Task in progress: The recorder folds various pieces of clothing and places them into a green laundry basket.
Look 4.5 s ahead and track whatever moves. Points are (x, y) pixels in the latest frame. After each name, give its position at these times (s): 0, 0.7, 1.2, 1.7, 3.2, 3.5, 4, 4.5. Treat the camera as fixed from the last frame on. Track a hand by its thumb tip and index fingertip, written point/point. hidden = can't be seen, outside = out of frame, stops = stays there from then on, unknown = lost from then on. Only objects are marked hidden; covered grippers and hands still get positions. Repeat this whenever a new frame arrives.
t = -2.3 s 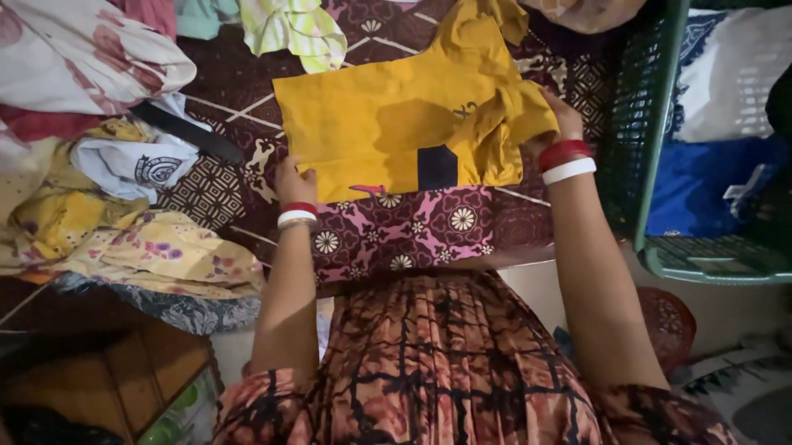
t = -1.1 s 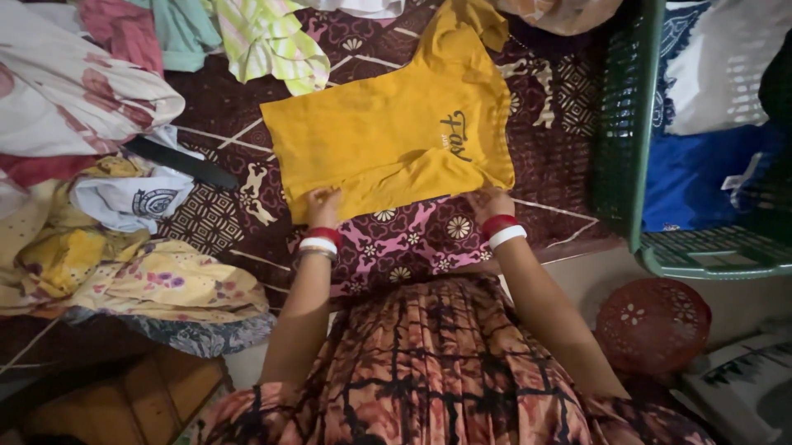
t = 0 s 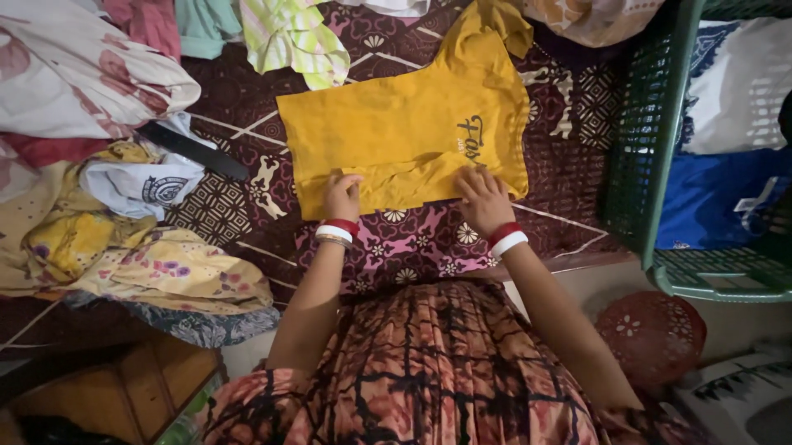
yellow printed T-shirt: (408, 138) (409, 128) (415, 145) (432, 141) (413, 170) (409, 171) (411, 169) (445, 164)
left hand: (355, 184)/(358, 178) (384, 183)/(369, 156) (312, 108)/(311, 92) (315, 125)/(313, 124) (363, 168)/(352, 183) (357, 166)/(344, 161) (320, 179)/(279, 174) (384, 172)/(369, 153)
right hand: (461, 198)/(459, 179) (456, 170)/(460, 151) (519, 21)/(514, 37) (618, 57)/(624, 16) (494, 148)/(500, 123) (459, 169)/(468, 146) (436, 193)/(435, 164) (445, 158)/(421, 154)

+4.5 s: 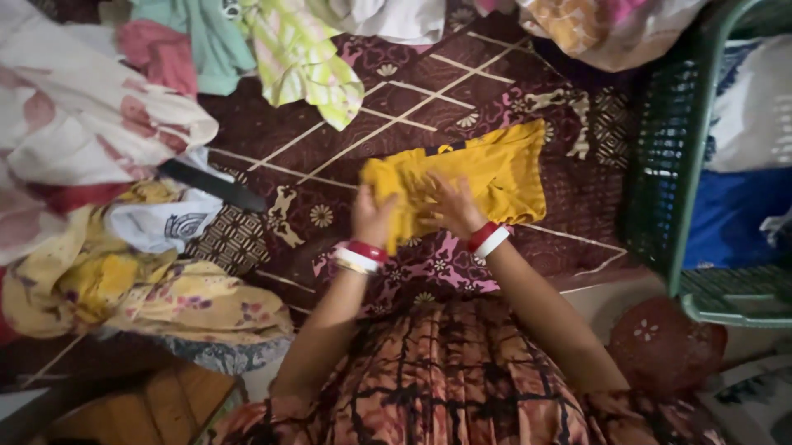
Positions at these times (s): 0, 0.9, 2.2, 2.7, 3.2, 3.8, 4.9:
yellow printed T-shirt: (458, 183) (494, 173) (467, 186) (466, 217) (789, 218) (782, 268) (718, 245)
left hand: (396, 193)/(381, 174) (459, 227)/(453, 211) (419, 189)/(405, 175) (424, 193)/(433, 192) (763, 148)/(777, 129) (758, 363)/outside (661, 219)/(669, 165)
right hand: (458, 177)/(433, 171) (584, 144)/(545, 154) (486, 213)/(485, 200) (498, 227)/(488, 212) outside outside/(782, 208) (754, 204)/(760, 186)

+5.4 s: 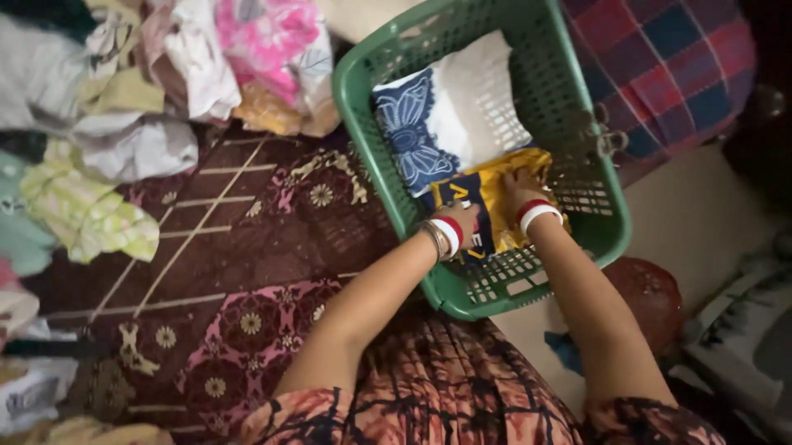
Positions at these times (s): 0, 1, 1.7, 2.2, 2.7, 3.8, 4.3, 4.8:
white camisole: (202, 59) (217, 30) (282, 161) (280, 174) (238, 242) (225, 295) (179, 253) (285, 305)
left hand: (469, 236)/(473, 212) (300, 257)/(246, 248) (296, 266)/(244, 253) (292, 319)/(257, 288) (248, 334)/(253, 330) outside outside (209, 429)/(219, 418)
right hand: (509, 215)/(504, 176) (205, 112)/(206, 67) (354, 243)/(358, 224) (312, 255)/(311, 251) (287, 332)/(267, 310) (378, 192)/(356, 187) (460, 104)/(453, 105) (441, 333)/(429, 324)

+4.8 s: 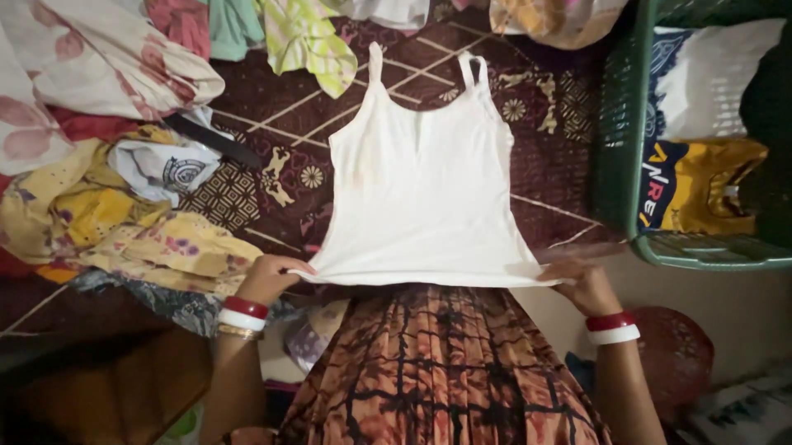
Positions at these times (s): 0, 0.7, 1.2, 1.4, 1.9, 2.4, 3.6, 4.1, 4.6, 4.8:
white camisole: (421, 192) (410, 158) (405, 129) (410, 130) (413, 118) (438, 98) (469, 134) (453, 212) (457, 129) (460, 108)
left hand: (295, 271)/(309, 266) (289, 121)/(300, 113) (343, 177)/(330, 151) (328, 191)/(311, 178) (319, 152)/(313, 162) (269, 104)/(251, 48) (396, 137)/(380, 149) (462, 238)/(473, 162) (390, 117)/(387, 116) (385, 121)/(390, 110)
right hand: (549, 286)/(543, 273) (537, 140)/(535, 128) (467, 191)/(485, 164) (481, 199)/(498, 190) (528, 159)/(535, 158) (615, 120)/(645, 68) (569, 119)/(573, 120) (472, 203)/(475, 160) (524, 101)/(517, 89) (526, 106)/(517, 98)

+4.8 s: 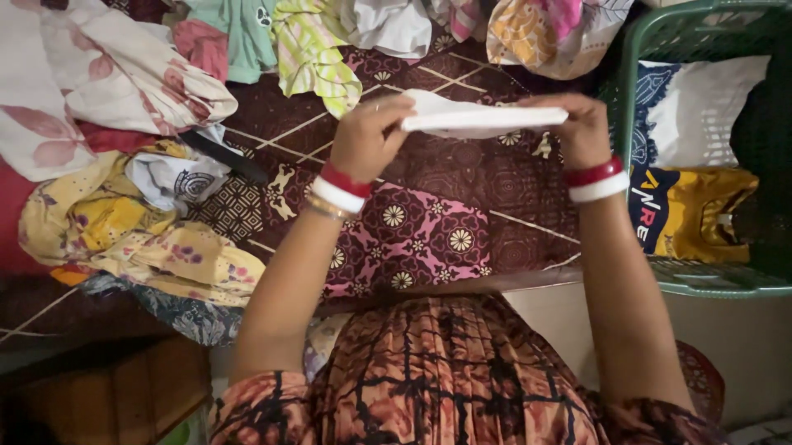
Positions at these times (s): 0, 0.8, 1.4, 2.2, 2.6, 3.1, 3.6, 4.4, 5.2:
white camisole: (476, 117) (468, 110) (407, 221) (400, 205) (406, 205) (405, 220) (432, 216) (709, 228) (667, 236)
left hand: (408, 125)/(414, 115) (398, 121)/(399, 113) (375, 275)/(379, 267) (371, 212)/(352, 208) (378, 248)/(373, 243) (368, 220)/(355, 218) (393, 209)/(390, 197) (642, 240)/(671, 216) (655, 224)/(661, 206)
right hand: (539, 117)/(531, 108) (527, 103)/(521, 94) (464, 267)/(453, 261) (427, 216)/(436, 217) (441, 239)/(445, 234) (446, 216)/(454, 217) (463, 211)/(468, 199) (725, 252)/(724, 227) (645, 246)/(659, 239)

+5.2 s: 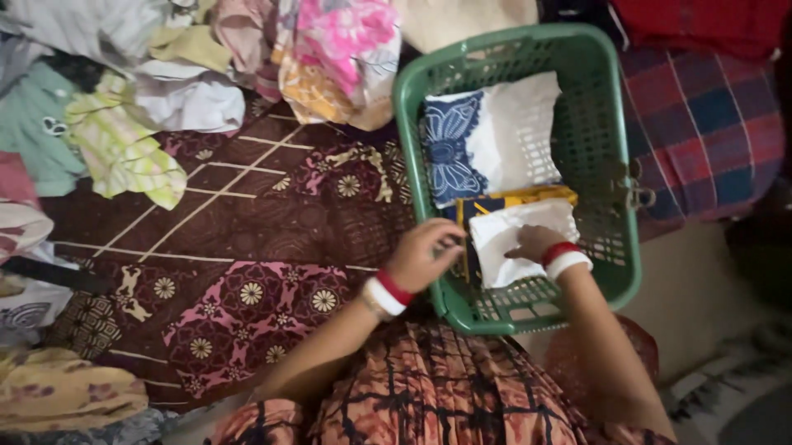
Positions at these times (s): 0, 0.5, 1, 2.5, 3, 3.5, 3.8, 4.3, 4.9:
dusty pink lace top: (244, 37) (244, 37) (248, 9) (199, 310) (199, 283) (186, 301) (180, 351) (201, 360) (188, 355)
left hand: (456, 252)/(458, 233) (306, 241)/(254, 220) (308, 248)/(257, 228) (213, 255)/(208, 252) (115, 323)/(127, 274) (99, 279)/(67, 274) (155, 289)/(120, 282) (233, 282)/(221, 273) (230, 287)/(220, 289)
right hand: (508, 254)/(522, 243) (375, 106)/(374, 86) (255, 71)/(246, 41) (236, 232)/(210, 223) (338, 242)/(322, 192) (303, 225)/(294, 204) (247, 262)/(236, 241) (242, 288)/(229, 269) (257, 284)/(245, 273)

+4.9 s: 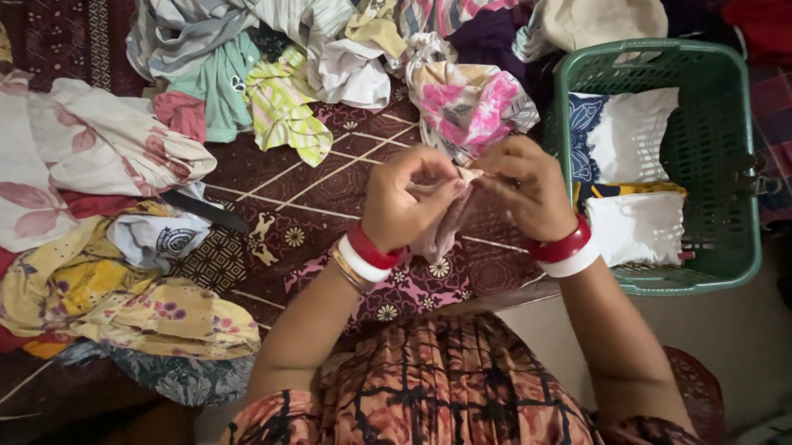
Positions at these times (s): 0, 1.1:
dusty pink lace top: (448, 213) (416, 168)
left hand: (457, 178)/(455, 176) (325, 197)/(312, 193)
right hand: (479, 180)/(475, 168) (538, 73)/(528, 66)

